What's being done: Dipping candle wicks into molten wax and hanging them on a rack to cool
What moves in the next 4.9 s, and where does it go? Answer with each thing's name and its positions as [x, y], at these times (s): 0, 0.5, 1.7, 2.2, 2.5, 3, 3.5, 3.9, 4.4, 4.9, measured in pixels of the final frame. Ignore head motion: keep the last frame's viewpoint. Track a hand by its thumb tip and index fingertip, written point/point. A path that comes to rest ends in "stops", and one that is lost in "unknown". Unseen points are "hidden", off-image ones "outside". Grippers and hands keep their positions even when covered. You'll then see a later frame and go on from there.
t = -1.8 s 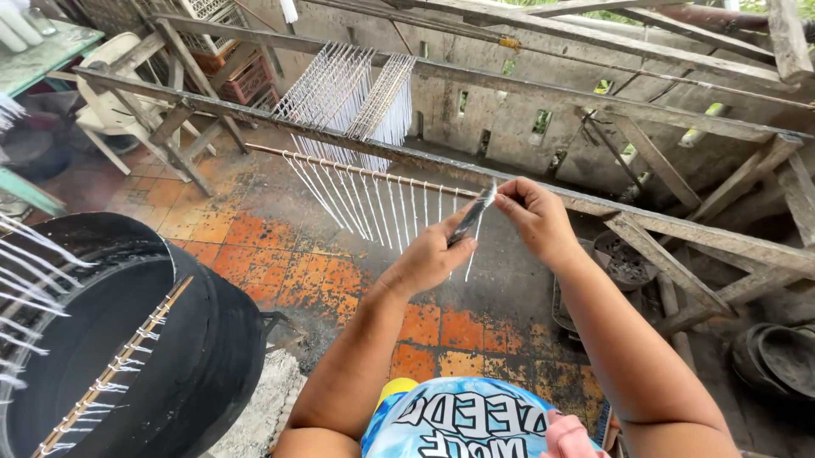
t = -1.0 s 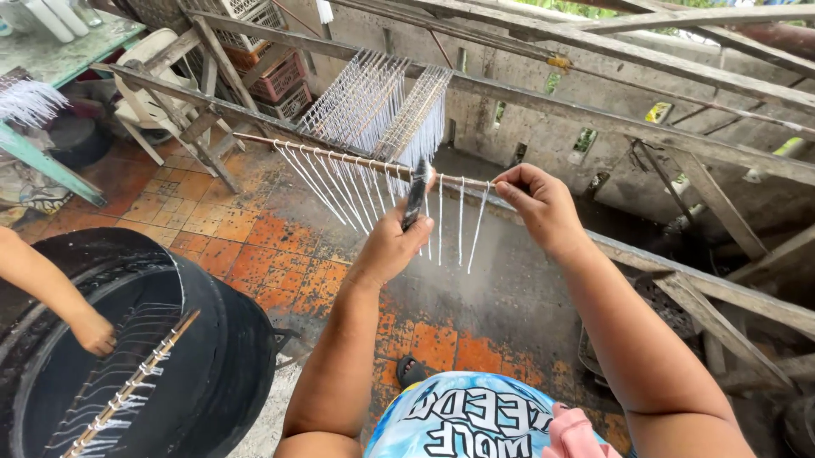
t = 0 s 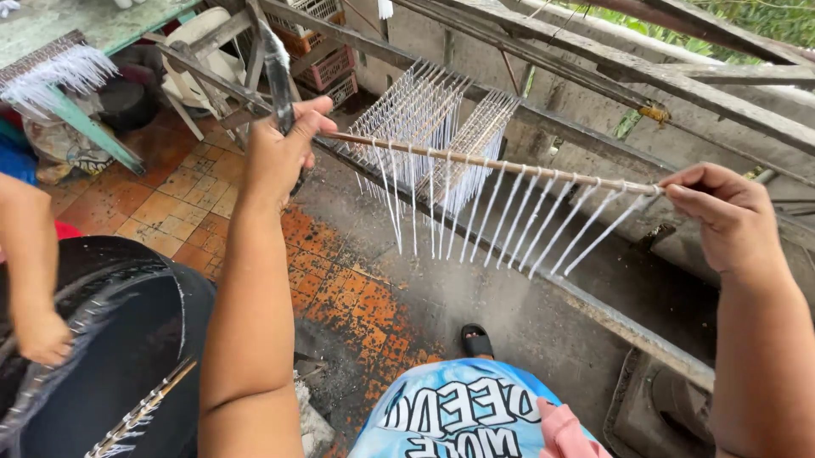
wax-coated knife: [279, 84] [406, 90] [419, 211] [417, 212] [416, 210] [409, 212] [361, 384] outside outside outside
wooden rod with white wicks: [490, 164] [593, 110] [497, 150] [485, 154] [486, 150] [486, 146] [486, 146] hidden hidden hidden
left hand: [319, 116]/[328, 104] [430, 132]/[435, 120] [439, 223]/[434, 221] [439, 223]/[433, 220] [439, 221]/[433, 219] [436, 216]/[426, 220] [373, 389]/[377, 403] outside outside outside
right hand: [670, 193]/[672, 187] [736, 120]/[733, 117] [530, 125]/[535, 118] [519, 124]/[524, 116] [518, 123]/[523, 116] [525, 125]/[534, 120] [485, 201]/[483, 187] outside outside outside

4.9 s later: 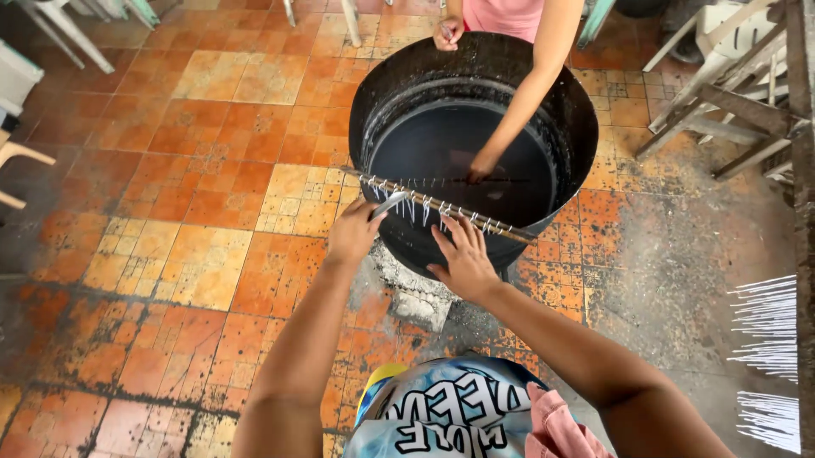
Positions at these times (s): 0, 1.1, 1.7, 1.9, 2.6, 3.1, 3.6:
wax-coated knife: [386, 206] [430, 186] [428, 185] [430, 183] [437, 173] [438, 148] [450, 41]
wooden rod with white wicks: [436, 204] [444, 195] [441, 196] [448, 196] [450, 186] [451, 158] [451, 47]
left hand: [385, 213]/[377, 212] [418, 179]/[428, 183] [419, 179]/[428, 182] [419, 176]/[429, 180] [422, 168]/[434, 170] [426, 146]/[435, 148] [433, 42]/[445, 42]
right hand: [429, 269]/[433, 230] [420, 224]/[438, 196] [453, 200]/[466, 178] [460, 200]/[469, 199] [464, 185]/[474, 189] [428, 204]/[431, 189] [437, 209]/[432, 199]

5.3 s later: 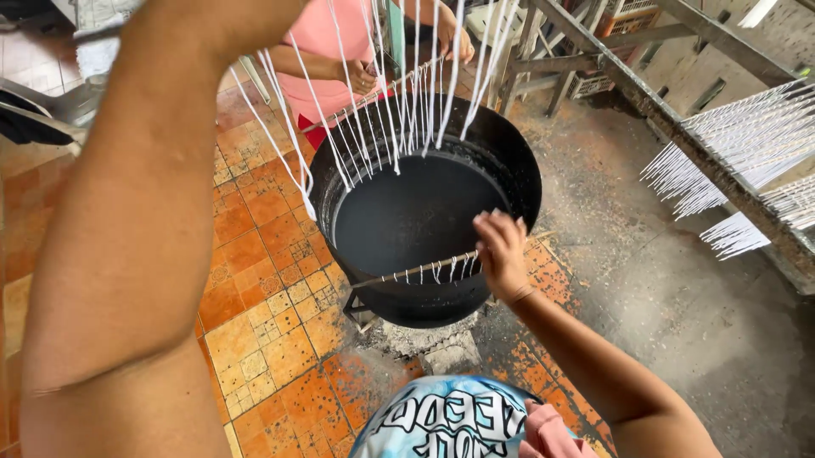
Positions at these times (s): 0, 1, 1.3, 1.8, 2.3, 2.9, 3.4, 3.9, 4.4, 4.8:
wax-coated knife: hidden [613, 356] [683, 406] [694, 438] outside [723, 427] [725, 426] [726, 422] [662, 410] [603, 437]
wooden rod with white wicks: hidden [664, 347] [724, 395] [689, 367] [656, 339] [623, 324] [631, 327] [629, 320] [663, 309] [700, 305]
left hand: [374, 16]/[367, 13] [624, 325]/[655, 307] outside/[640, 400] outside/[668, 444] outside outside/[709, 434] outside/[714, 429] outside/[699, 432] outside/[642, 417] outside/[590, 436]
right hand: [481, 242]/[477, 219] outside outside outside outside/[813, 389] [792, 399]/[803, 385] [791, 404]/[800, 389] [795, 399]/[807, 388] outside outside

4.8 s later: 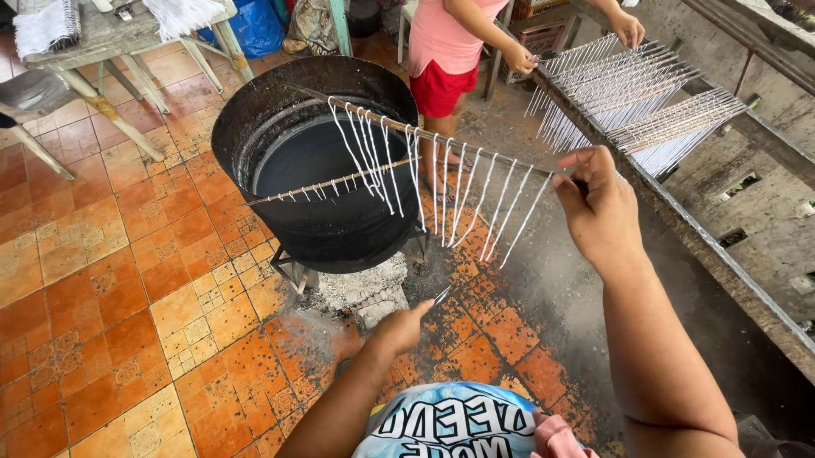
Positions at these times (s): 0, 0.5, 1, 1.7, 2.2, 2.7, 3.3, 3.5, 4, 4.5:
wax-coated knife: [436, 300] [377, 217] [406, 193] [405, 198] [402, 251] [370, 232] [381, 229] [385, 244] [418, 219] [406, 276]
wooden rod with white wicks: [427, 135] [425, 145] [436, 166] [435, 158] [430, 140] [435, 147] [446, 146] [453, 142] [446, 148] [444, 149]
left hand: [409, 325]/[429, 304] [362, 272]/[364, 229] [385, 247]/[397, 200] [384, 248]/[395, 202] [384, 286]/[402, 250] [353, 276]/[360, 240] [362, 263]/[374, 232] [362, 281]/[378, 249] [398, 265]/[411, 227] [383, 307]/[401, 278]
right hand: [558, 185]/[565, 166] [566, 189]/[568, 178] [566, 201]/[569, 191] [567, 197]/[570, 187] [571, 183]/[574, 174] [578, 192]/[578, 179] [592, 193]/[589, 188] [597, 191]/[595, 187] [589, 194]/[588, 190] [591, 196]/[588, 191]

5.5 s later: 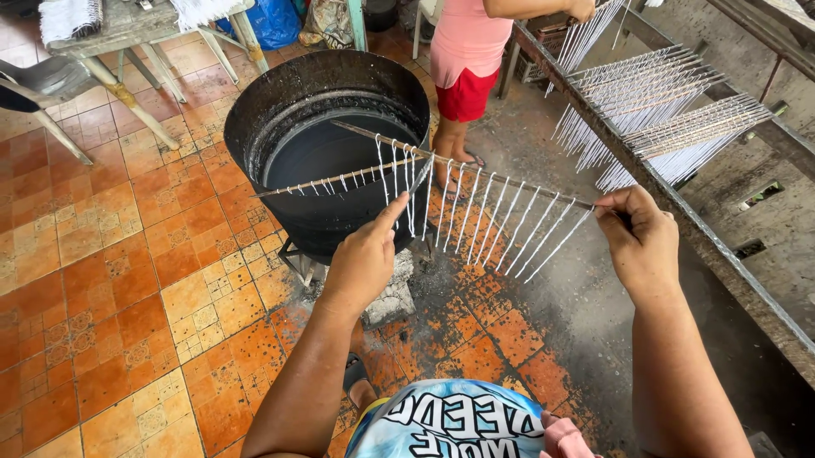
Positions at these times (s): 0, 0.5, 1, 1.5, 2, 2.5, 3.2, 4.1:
wax-coated knife: [416, 182] [404, 180] [362, 165] [374, 172] [385, 178] [416, 185] [432, 189] [431, 114]
wooden rod with white wicks: [463, 165] [462, 167] [460, 169] [462, 175] [469, 169] [479, 171] [500, 170] [579, 132]
left hand: [386, 238]/[404, 193] [377, 234]/[394, 188] [345, 219]/[353, 175] [355, 228]/[362, 179] [366, 230]/[376, 184] [390, 237]/[406, 192] [407, 239]/[424, 195] [472, 156]/[475, 149]
right hand: [604, 214]/[600, 212] [602, 214]/[597, 212] [602, 219]/[595, 215] [602, 223]/[596, 220] [613, 219]/[605, 213] [623, 220]/[617, 216] [648, 227]/[641, 222] [726, 230]/[730, 225]

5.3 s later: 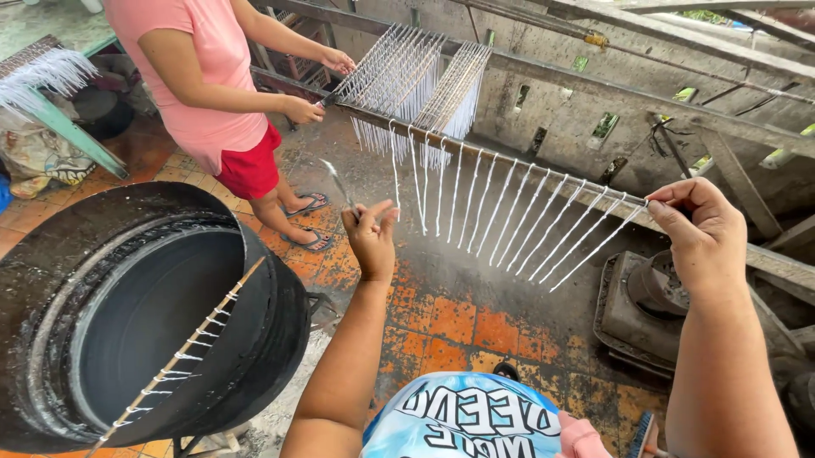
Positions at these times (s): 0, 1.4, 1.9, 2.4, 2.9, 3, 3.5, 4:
wax-coated knife: [341, 190] [435, 183] [420, 175] [377, 137] outside outside outside [428, 98]
wooden rod with white wicks: [494, 155] [561, 128] [542, 114] [492, 70] [486, 45] [495, 41] [544, 14] [500, 88]
left hand: [395, 210]/[388, 199] [467, 211]/[465, 208] [456, 200]/[452, 196] [403, 168]/[400, 156] [369, 36]/[372, 19] [382, 31]/[387, 20] [442, 38]/[438, 37] [453, 119]/[450, 119]
right hand: [653, 204]/[654, 203] [723, 130]/[729, 124] [696, 109]/[698, 103] [625, 65]/[624, 62] [601, 55]/[601, 50] [611, 49]/[611, 44] outside [543, 52]/[549, 52]

